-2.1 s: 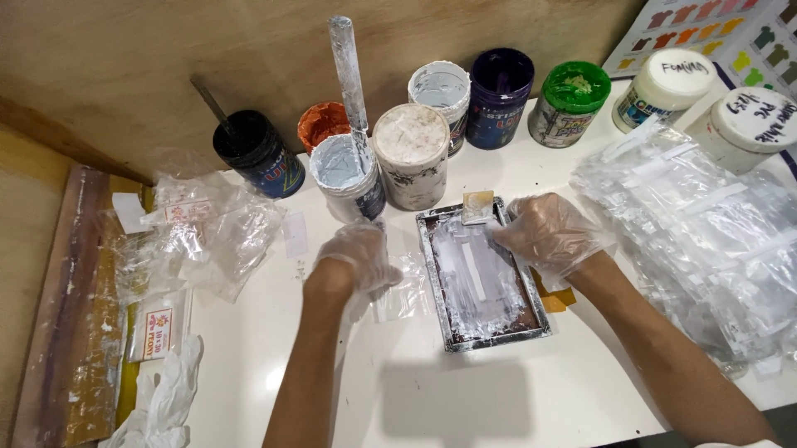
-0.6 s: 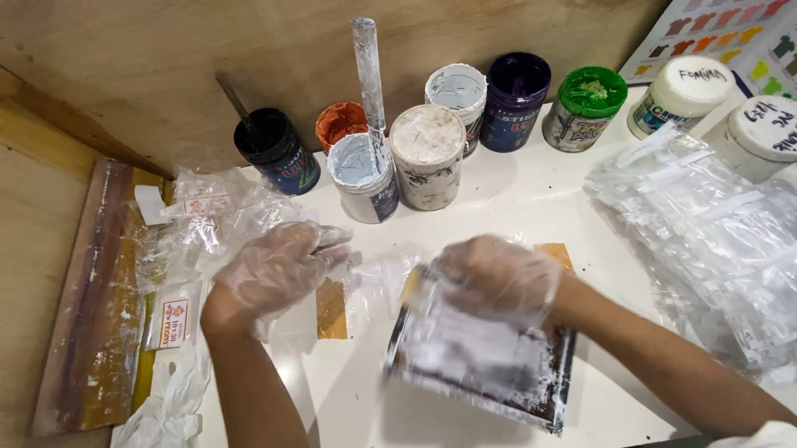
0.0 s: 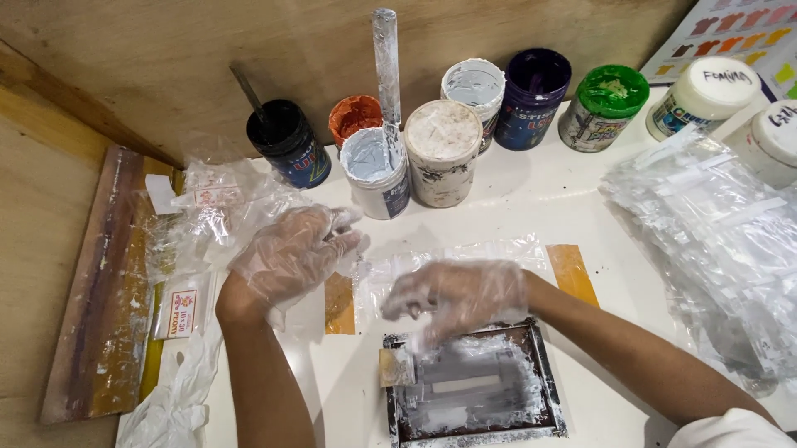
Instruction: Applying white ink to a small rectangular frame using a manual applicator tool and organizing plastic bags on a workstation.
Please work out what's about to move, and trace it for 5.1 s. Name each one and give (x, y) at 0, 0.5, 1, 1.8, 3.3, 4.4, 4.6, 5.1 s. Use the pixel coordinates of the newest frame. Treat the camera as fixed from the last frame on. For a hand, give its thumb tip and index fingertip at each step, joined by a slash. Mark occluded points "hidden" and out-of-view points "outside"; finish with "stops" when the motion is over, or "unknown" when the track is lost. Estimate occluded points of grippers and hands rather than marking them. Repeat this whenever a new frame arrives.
clear plastic bag with white stripes: (448, 264) (448, 264) (448, 264) (461, 278) (473, 263) (526, 185) (520, 188) (534, 193)
left hand: (365, 238)/(356, 226) (542, 290)/(513, 245) (489, 287)/(481, 274) (433, 268)/(428, 259) (451, 208)/(415, 133) (478, 253)/(476, 253) (468, 263)/(462, 266) (477, 260)/(459, 273)
right hand: (412, 320)/(389, 297) (623, 132)/(564, 104) (627, 110)/(559, 101) (535, 115)/(523, 120) (474, 195)/(424, 209) (614, 61)/(544, 80) (592, 75)/(558, 85) (579, 94)/(565, 96)

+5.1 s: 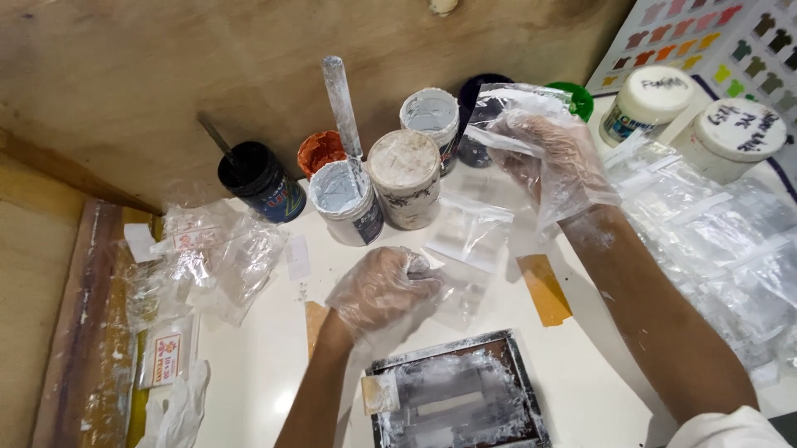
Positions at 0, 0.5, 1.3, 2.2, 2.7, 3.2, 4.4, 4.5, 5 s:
clear plastic bag with white stripes: (483, 212) (625, 161) (703, 249) (704, 263) hidden hidden hidden hidden hidden
left hand: (443, 279)/(428, 293) (626, 263)/(616, 277) outside outside (577, 189)/(559, 139) (494, 262)/(509, 244) (99, 331)/(178, 322) (143, 304)/(189, 308) (176, 259)/(228, 267)
right hand: (512, 118)/(502, 120) (617, 59)/(620, 51) (641, 168)/(656, 166) (659, 104)/(679, 113) (541, 49)/(538, 43) (424, 118)/(369, 98) (232, 245)/(236, 238) (247, 245)/(236, 244) (241, 251)/(215, 258)

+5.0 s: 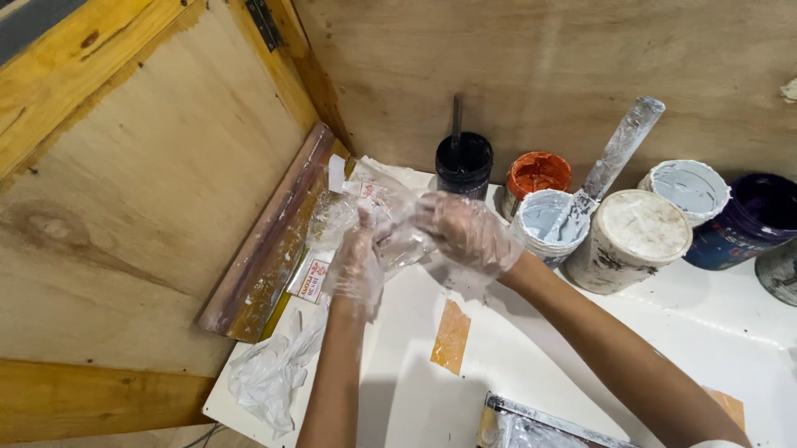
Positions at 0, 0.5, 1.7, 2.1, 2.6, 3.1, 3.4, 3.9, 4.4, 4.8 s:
clear plastic bag: (398, 230) (407, 216) (485, 280) (578, 315) (603, 351) (623, 361) (626, 362) (639, 370) (672, 373) (752, 400)
left hand: (385, 203)/(407, 228) (405, 219)/(396, 205) (402, 229)/(388, 223) (471, 282)/(466, 268) (484, 324)/(483, 304) (488, 329)/(483, 313) (473, 348)/(472, 318) (482, 340)/(476, 323) (493, 338)/(484, 311) (484, 335)/(475, 305)
right hand: (429, 221)/(407, 216) (430, 258)/(451, 174) (555, 320)/(544, 316) (664, 355)/(648, 349) (690, 365)/(703, 368) (705, 385)/(702, 379) (695, 377)/(693, 356) (706, 382)/(707, 366) (742, 396)/(738, 385) (771, 303)/(753, 328)

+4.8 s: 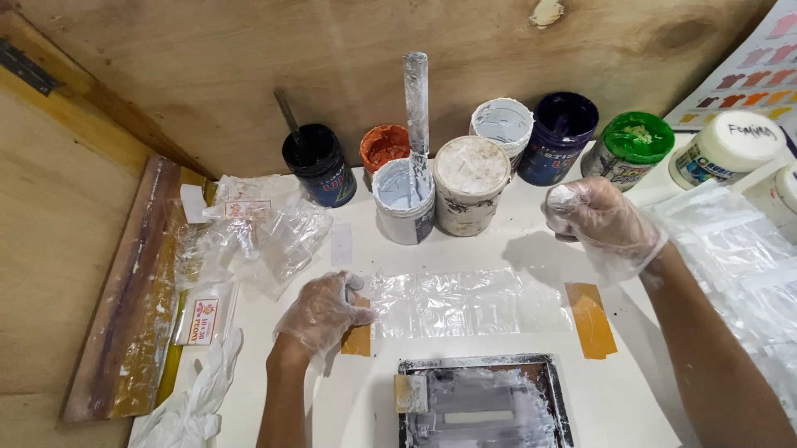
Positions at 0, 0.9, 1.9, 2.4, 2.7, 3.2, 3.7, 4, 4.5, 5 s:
small rectangular screen-printing frame: (482, 409) (483, 415) (471, 304) (461, 310) (465, 326) (431, 329) (347, 306) (384, 314) stops
small wooden-handled squeegee: (411, 393) (411, 393) (464, 217) (453, 226) (473, 243) (483, 239) (435, 218) (396, 251) (390, 262) (388, 261)
left hand: (374, 316)/(364, 290) (365, 268)/(346, 264) (410, 280)/(359, 279) (406, 284)/(397, 292) (413, 290)/(406, 301) (391, 292)/(385, 300) (326, 281)/(322, 282) (357, 281)/(349, 276) (352, 284)/(341, 269) (347, 288)/(335, 272)
right hand: (561, 204)/(562, 228) (453, 362)/(462, 359) (510, 257)/(540, 269) (481, 247)/(514, 267) (503, 231)/(494, 217) (489, 235)/(481, 229) (444, 212)/(437, 208) (406, 241)/(397, 243) (396, 250)/(387, 251) (397, 245)/(390, 243)

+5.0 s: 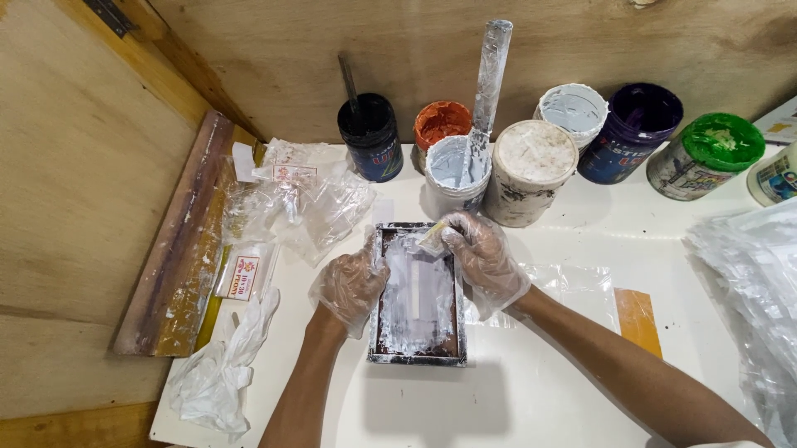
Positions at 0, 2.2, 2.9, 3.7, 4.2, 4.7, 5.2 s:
small rectangular screen-printing frame: (417, 294) (414, 290) (398, 283) (333, 254) (345, 258) (358, 262) (349, 260)
small wooden-handled squeegee: (433, 239) (395, 318) (470, 244) (477, 257) (459, 304) (533, 285) (475, 288)
clear plastic bag: (548, 294) (548, 294) (548, 294) (473, 298) (492, 293) (494, 297) (500, 301)
left hand: (382, 263)/(372, 245) (346, 254)/(366, 234) (327, 249)/(331, 252) (281, 240)/(236, 262) (266, 236)/(285, 249) (277, 235)/(295, 247) (270, 234)/(288, 248)
right hand: (444, 224)/(436, 222) (448, 341)/(406, 319) (478, 234)/(475, 248) (499, 243)/(477, 255) (464, 292)/(450, 306) (536, 275)/(527, 293) (475, 288)/(474, 290)

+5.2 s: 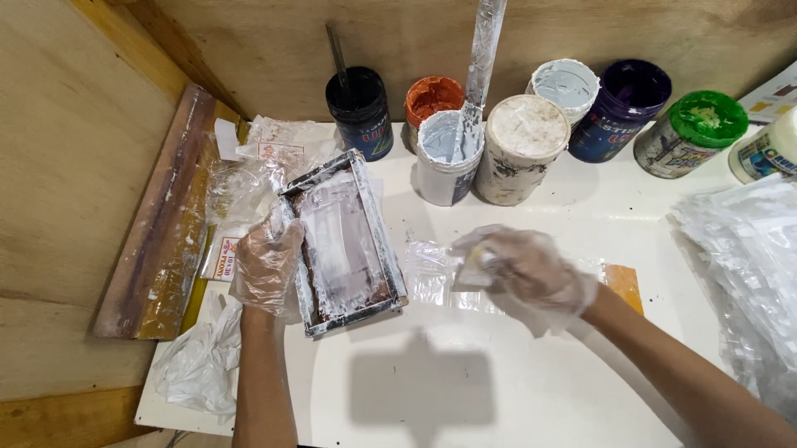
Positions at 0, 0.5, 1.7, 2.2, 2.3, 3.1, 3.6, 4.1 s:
small rectangular screen-printing frame: (342, 244) (339, 244) (452, 279) (453, 282) (454, 284) (458, 290) stops
small wooden-handled squeegee: (473, 268) (445, 287) (499, 219) (486, 228) (485, 229) (460, 232) (445, 238) (464, 265)
clear plastic bag: (498, 280) (504, 275) (589, 277) stops
left hand: (259, 218)/(279, 231) (256, 221)/(277, 235) (374, 237)/(402, 222) (412, 246)/(404, 243) (377, 238)/(398, 223) (432, 275)/(442, 265) (381, 253)/(402, 228) (387, 259)/(393, 263)
right hand: (474, 267)/(472, 270) (446, 277)/(425, 266) (501, 203)/(490, 220) (513, 245)/(504, 226) (515, 247)/(504, 228) (462, 225)/(469, 230) (458, 240)/(441, 233) (466, 270)/(483, 277)

